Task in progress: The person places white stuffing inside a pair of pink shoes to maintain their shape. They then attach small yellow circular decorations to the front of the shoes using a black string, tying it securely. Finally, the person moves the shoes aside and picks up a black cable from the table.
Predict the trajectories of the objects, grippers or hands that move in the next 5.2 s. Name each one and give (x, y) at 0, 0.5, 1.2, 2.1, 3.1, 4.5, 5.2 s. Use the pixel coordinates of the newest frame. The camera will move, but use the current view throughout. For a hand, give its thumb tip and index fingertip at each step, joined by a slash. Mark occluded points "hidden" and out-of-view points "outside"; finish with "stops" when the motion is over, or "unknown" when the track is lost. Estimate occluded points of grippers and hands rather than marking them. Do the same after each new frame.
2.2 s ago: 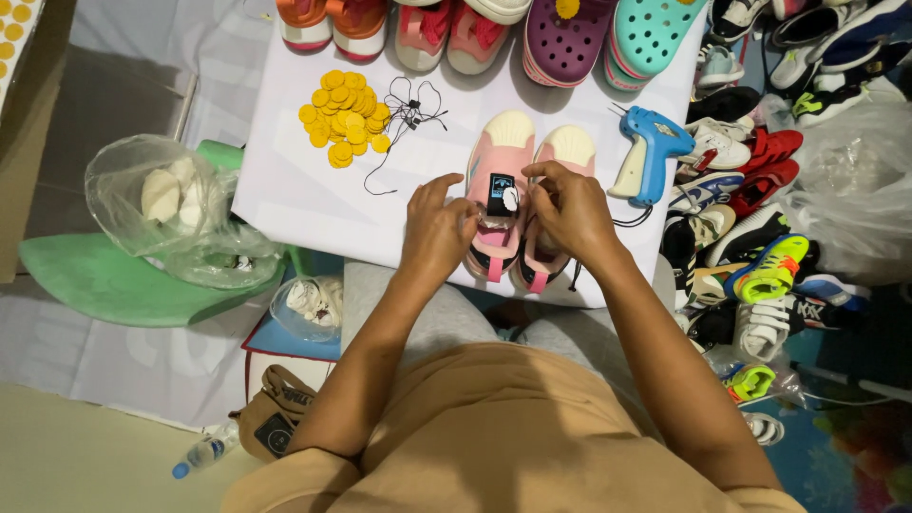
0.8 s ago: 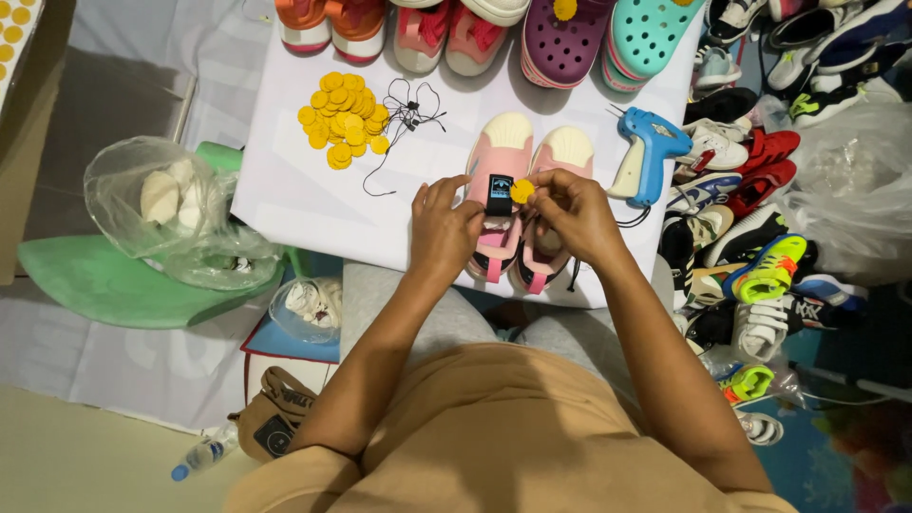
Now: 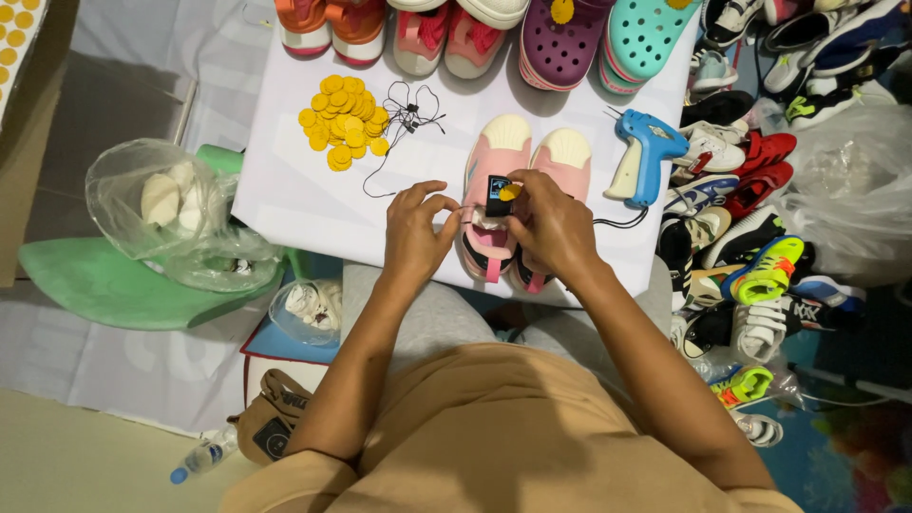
yellow round tag with black string: (509, 192) (522, 197) hidden (509, 189) (505, 191) (488, 198) (493, 194)
left hand: (459, 216)/(456, 214) (443, 208)/(441, 207) (458, 237)/(456, 237) (475, 236)/(475, 229) (492, 214)/(486, 211) (473, 213)/(468, 211) (472, 226)/(469, 212)
right hand: (515, 221)/(513, 176) (541, 206)/(537, 173) (516, 162)/(509, 161) (506, 263)/(491, 235) (514, 253)/(511, 235) (483, 212)/(490, 188) (494, 208)/(499, 190)

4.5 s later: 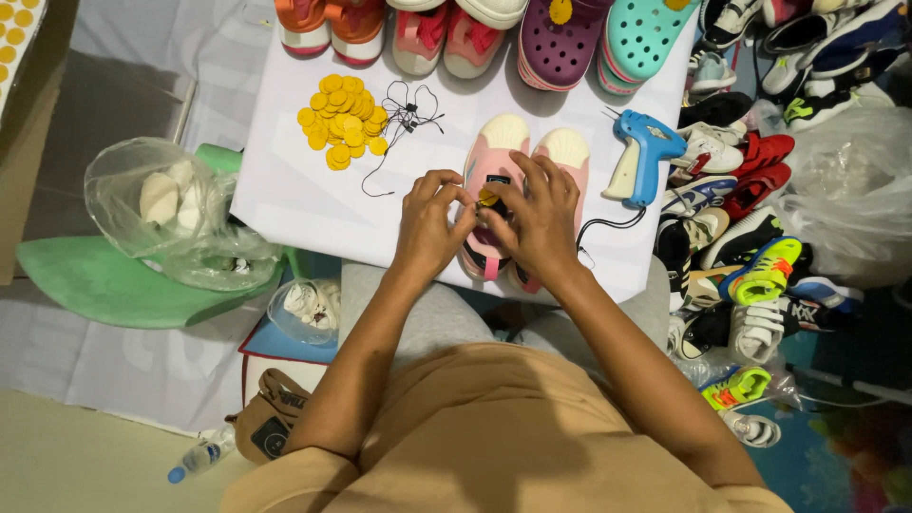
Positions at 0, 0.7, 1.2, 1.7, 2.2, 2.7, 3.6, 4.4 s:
left hand: (473, 212)/(467, 210) (471, 225)/(468, 211) (459, 216)/(457, 213) (471, 212)/(467, 206) (462, 219)/(460, 210) (473, 232)/(479, 222) (471, 239)/(468, 234) (476, 232)/(474, 216)
right hand: (482, 210)/(490, 187) (494, 207)/(498, 189) (493, 212)/(500, 188) (493, 214)/(502, 189) (493, 213)/(502, 190) (493, 213)/(501, 190) (500, 233)/(507, 202) (514, 263)/(566, 218)

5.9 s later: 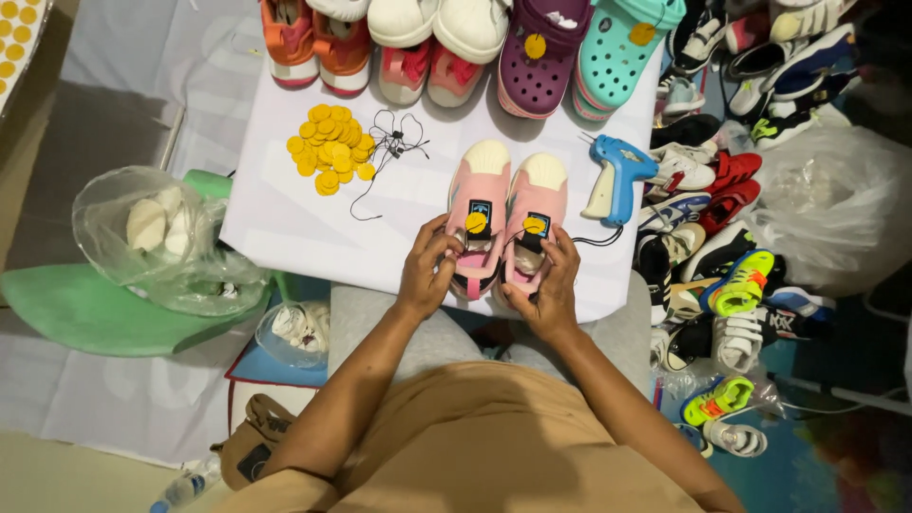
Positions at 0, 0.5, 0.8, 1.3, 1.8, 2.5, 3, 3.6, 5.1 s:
left hand: (453, 258)/(462, 252) (452, 261)/(462, 258) (449, 264)/(459, 260) (449, 264)/(460, 260) (451, 264)/(460, 258) (493, 285)/(484, 269) (498, 279)/(481, 237) (485, 262)/(474, 226) (481, 241)/(481, 215)

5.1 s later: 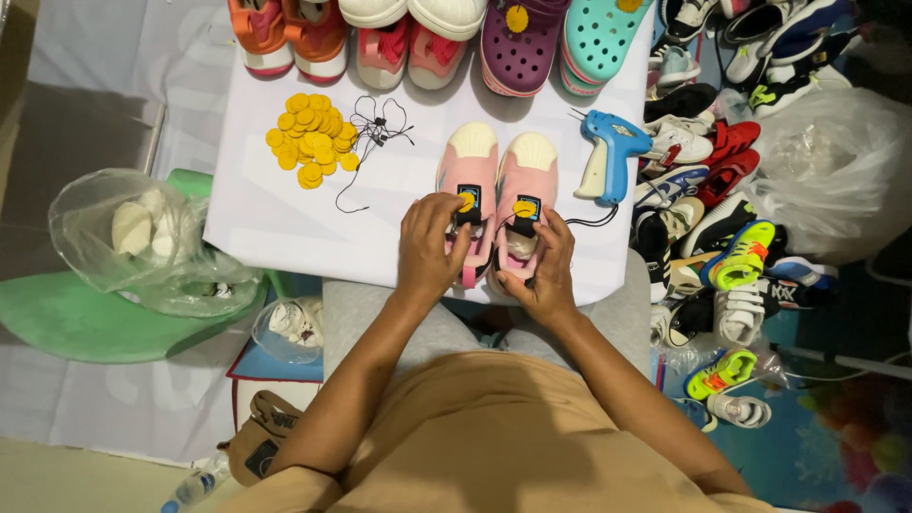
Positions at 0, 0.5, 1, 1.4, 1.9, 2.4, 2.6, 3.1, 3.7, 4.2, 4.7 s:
left hand: (466, 226)/(465, 199) (514, 248)/(514, 219) (516, 257)/(509, 225) (528, 269)/(520, 231) (538, 277)/(522, 228) (530, 272)/(498, 220) (532, 274)/(505, 223) (522, 271)/(499, 227) (498, 233)/(490, 227) (498, 231)/(491, 233) (507, 249)/(501, 245)
right hand: (495, 274)/(532, 225) (498, 272)/(538, 216) (500, 270)/(539, 216) (502, 267)/(546, 215) (498, 273)/(546, 215) (495, 270)/(547, 212) (495, 271)/(546, 213) (495, 269)/(543, 215) (492, 274)/(528, 218) stops

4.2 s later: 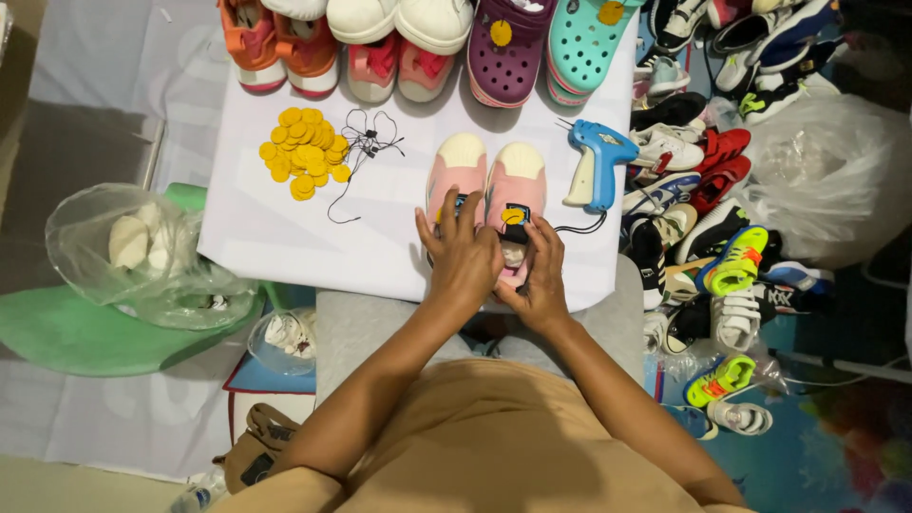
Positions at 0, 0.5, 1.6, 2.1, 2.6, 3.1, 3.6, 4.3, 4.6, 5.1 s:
left hand: (493, 240)/(486, 242) (501, 257)/(496, 253) (505, 269)/(502, 239) (472, 253)/(471, 218) (465, 227)/(464, 208) (467, 222)/(457, 200) (442, 260)/(435, 241) (477, 285)/(455, 267) (477, 283)/(453, 253) (405, 250)/(382, 212)
right hand: (487, 281)/(523, 225) (487, 282)/(524, 224) (497, 276)/(536, 227) (498, 288)/(538, 234) (497, 288)/(540, 237) (496, 289)/(540, 238) (492, 300)/(534, 252) (504, 298)/(510, 264) (498, 304)/(499, 263) (492, 308)/(488, 254)

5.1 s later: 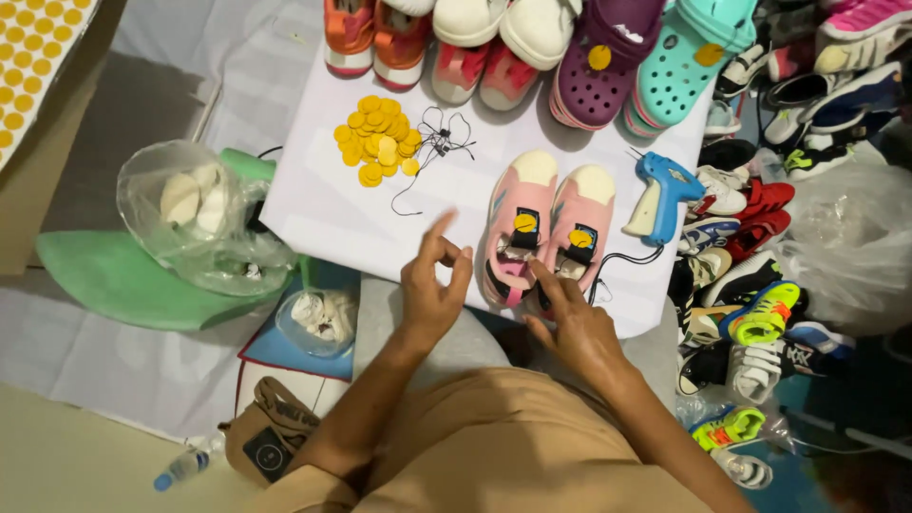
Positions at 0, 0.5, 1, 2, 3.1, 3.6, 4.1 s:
pink shoe with white toe: (520, 228) (525, 235) (526, 237) (509, 251) (521, 246) (516, 239) (513, 239)
left hand: (465, 252)/(451, 211) (491, 300)/(501, 289) (490, 314)/(502, 304) (496, 273)/(477, 243) (494, 262)/(483, 239) (507, 268)/(487, 236) (515, 284)/(479, 233)
right hand: (531, 321)/(535, 268) (526, 324)/(528, 278) (519, 320)/(525, 287) (523, 338)/(525, 302) (516, 333)/(520, 291) (522, 318)/(526, 293) (532, 323)/(516, 291)

